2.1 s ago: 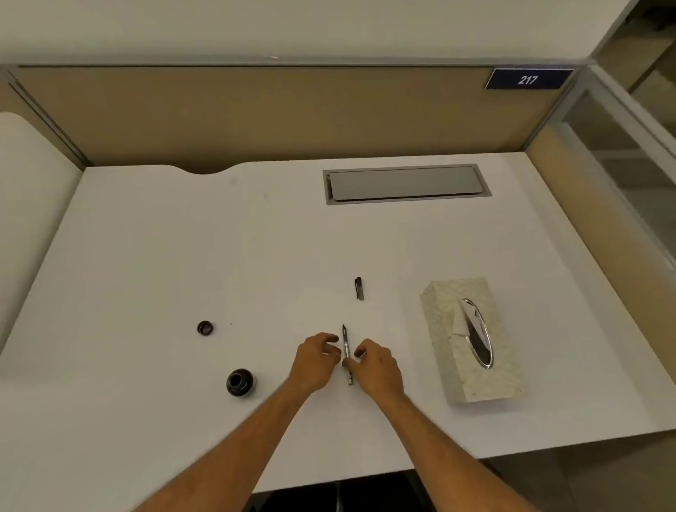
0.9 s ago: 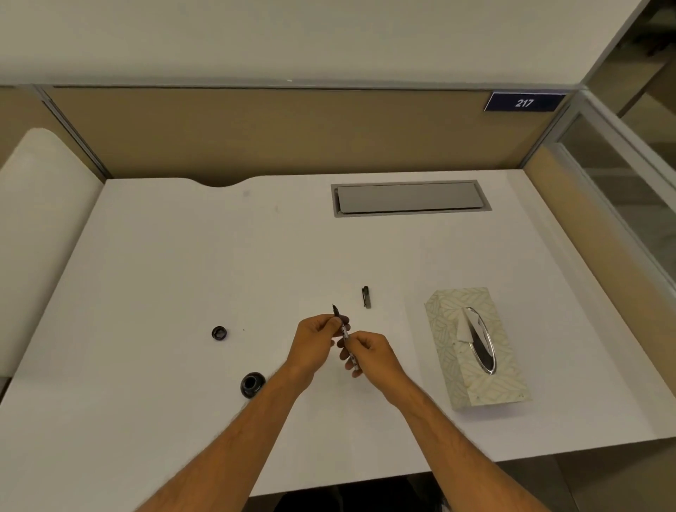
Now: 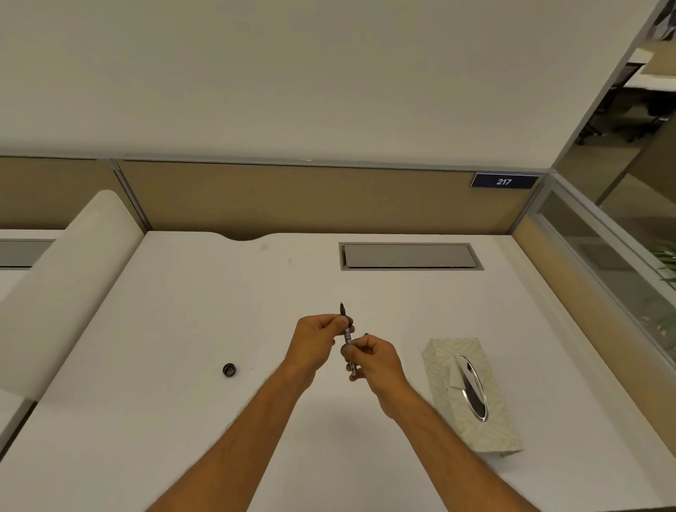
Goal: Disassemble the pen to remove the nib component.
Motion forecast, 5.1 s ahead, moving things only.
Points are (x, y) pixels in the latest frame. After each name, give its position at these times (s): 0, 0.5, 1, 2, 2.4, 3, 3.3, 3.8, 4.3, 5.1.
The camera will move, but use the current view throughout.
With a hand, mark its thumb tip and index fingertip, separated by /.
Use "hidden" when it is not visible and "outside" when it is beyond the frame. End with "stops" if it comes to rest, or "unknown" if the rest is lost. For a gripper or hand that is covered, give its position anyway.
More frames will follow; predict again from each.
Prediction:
black pen nib section with red-tipped converter: (345, 323) (366, 316) (361, 320) (350, 316) (349, 317) (349, 316) (348, 315) (346, 319) (344, 322) (337, 326)
silver patterned pen barrel: (350, 350) (386, 346) (383, 351) (364, 348) (362, 349) (362, 349) (360, 346) (360, 351) (379, 387) (367, 392)
left hand: (344, 319)/(353, 321) (364, 310)/(374, 311) (359, 313)/(369, 314) (346, 309)/(356, 311) (344, 308)/(354, 311) (343, 308)/(354, 310) (342, 306)/(353, 308) (341, 310)/(352, 312) (338, 312)/(349, 314) (329, 312)/(339, 313)
right hand: (345, 350)/(344, 352) (371, 335)/(359, 342) (369, 340)/(358, 345) (361, 337)/(343, 347) (358, 342)/(340, 352) (358, 344)/(343, 350) (359, 342)/(339, 350) (355, 342)/(338, 349) (354, 348)/(337, 344) (351, 370)/(357, 339)

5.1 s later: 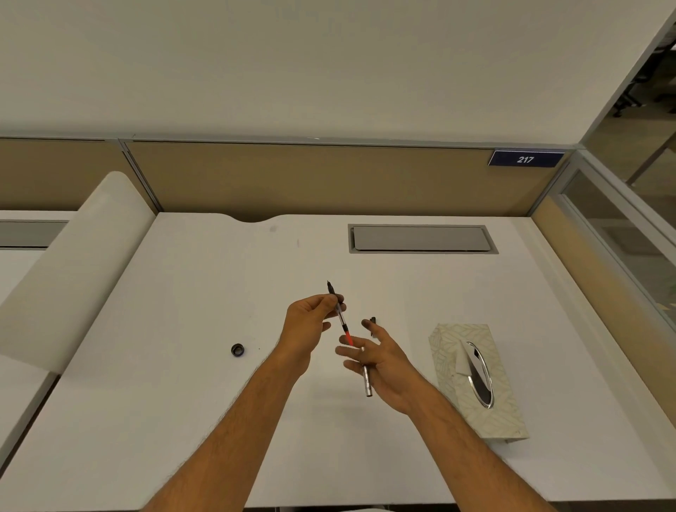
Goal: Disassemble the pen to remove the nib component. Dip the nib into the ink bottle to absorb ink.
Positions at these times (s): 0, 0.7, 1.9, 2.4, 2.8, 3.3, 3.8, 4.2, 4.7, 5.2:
black pen nib section with red-tipped converter: (339, 311) (334, 310) (297, 336) (292, 329) (275, 324) (260, 355) (259, 377) (259, 382) stops
silver patterned pen barrel: (367, 378) (358, 369) (358, 382) (346, 378) stops
left hand: (331, 297)/(342, 298) (322, 295)/(334, 295) (295, 321)/(299, 324) (286, 315)/(291, 318) (268, 318)/(271, 317) (262, 369)/(260, 363) (261, 389)/(260, 384) stops
right hand: (353, 356)/(360, 324) (351, 351)/(342, 344) (360, 373)/(358, 370) (350, 363)/(361, 349) (293, 343)/(292, 331) (269, 339)/(260, 339) (264, 366)/(261, 362) (263, 371)/(259, 369) stops

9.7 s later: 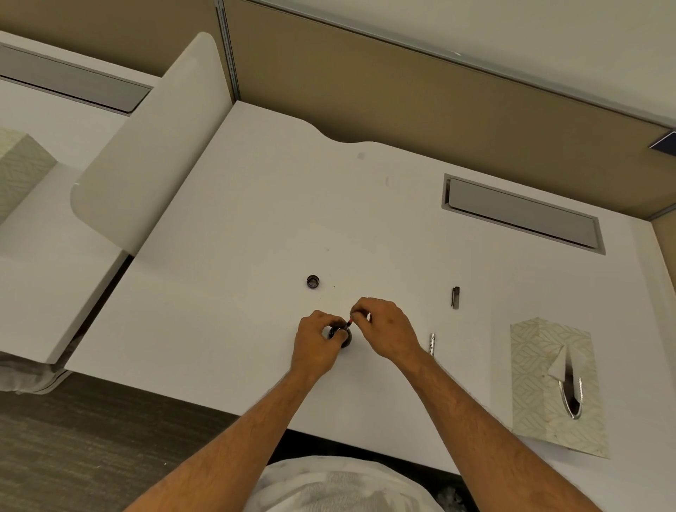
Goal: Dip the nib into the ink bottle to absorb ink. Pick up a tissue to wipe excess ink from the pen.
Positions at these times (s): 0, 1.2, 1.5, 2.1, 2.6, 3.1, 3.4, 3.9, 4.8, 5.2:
black pen nib section with red-tipped converter: (345, 325) (345, 327) (346, 327) (347, 327) (354, 330) (361, 333) (371, 334) (409, 330) (509, 340) (532, 339)
left hand: (343, 331)/(346, 323) (342, 330)/(344, 323) (342, 331)/(345, 324) (342, 332)/(347, 325) (342, 339)/(344, 321) (341, 341)/(340, 321) (343, 344)/(340, 321) (389, 345)/(390, 328) (512, 339)/(521, 337) (525, 332)/(538, 332)
right hand: (356, 311)/(354, 318) (353, 311)/(361, 326) (355, 315)/(353, 320) (355, 316)/(366, 334) (366, 322)/(369, 335) (375, 328)/(375, 338) (397, 331)/(391, 344) (440, 345)/(426, 351) (518, 369)/(500, 369) (547, 372)/(533, 366)

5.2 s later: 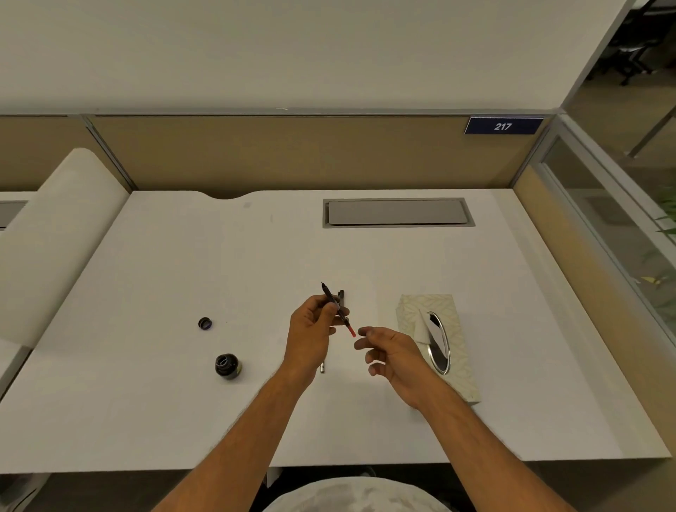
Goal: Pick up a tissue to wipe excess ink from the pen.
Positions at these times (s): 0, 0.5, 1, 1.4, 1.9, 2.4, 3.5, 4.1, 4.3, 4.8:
black pen nib section with red-tipped converter: (338, 309) (338, 305) (336, 304) (333, 307) (321, 312) (303, 319) (273, 310) (266, 308) (269, 307) (272, 310)
white tissue: (421, 327) (421, 327) (420, 321) (429, 319) (416, 325) (376, 321) (294, 297) (314, 303) (308, 315) (292, 303)
left hand: (330, 305)/(341, 302) (330, 301)/(340, 298) (329, 300)/(338, 297) (325, 302)/(336, 298) (315, 307)/(325, 302) (300, 314)/(310, 311) (276, 316)/(274, 314) (270, 313)/(267, 310) (272, 312)/(270, 309) (278, 314)/(274, 312)
right hand: (371, 335)/(362, 333) (419, 336)/(431, 318) (436, 322)/(441, 334) (426, 318)/(433, 325) (427, 312)/(423, 310) (383, 319)/(388, 300) (295, 305)/(285, 294) (311, 309)/(311, 298) (309, 316)/(299, 310) (292, 306)/(291, 290)

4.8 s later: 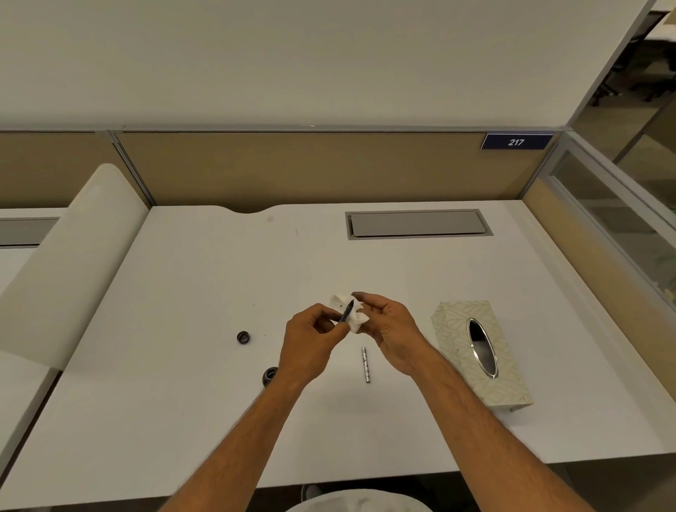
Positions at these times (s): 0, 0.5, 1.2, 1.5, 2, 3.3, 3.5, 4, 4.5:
black pen nib section with red-tipped converter: (342, 319) (338, 324) (343, 321) (352, 310) (355, 309) (337, 311) (337, 313) (339, 318) (347, 307)
white tissue: (351, 312) (345, 317) (365, 318) (372, 296) (354, 298) (353, 308) (355, 313) (368, 324) (367, 306)
left hand: (349, 322)/(344, 320) (341, 331)/(337, 327) (344, 329)/(339, 324) (347, 314)/(357, 314) (346, 309)/(360, 316) (340, 314)/(340, 308) (339, 317)/(338, 314) (337, 322)/(339, 319) (348, 311)/(348, 305)
right hand: (357, 314)/(351, 299) (353, 319)/(345, 308) (374, 315)/(364, 307) (381, 305)/(378, 294) (367, 304)/(362, 292) (357, 311)/(349, 304) (358, 314)/(349, 310) (374, 321)/(365, 318) (377, 308)/(370, 309)

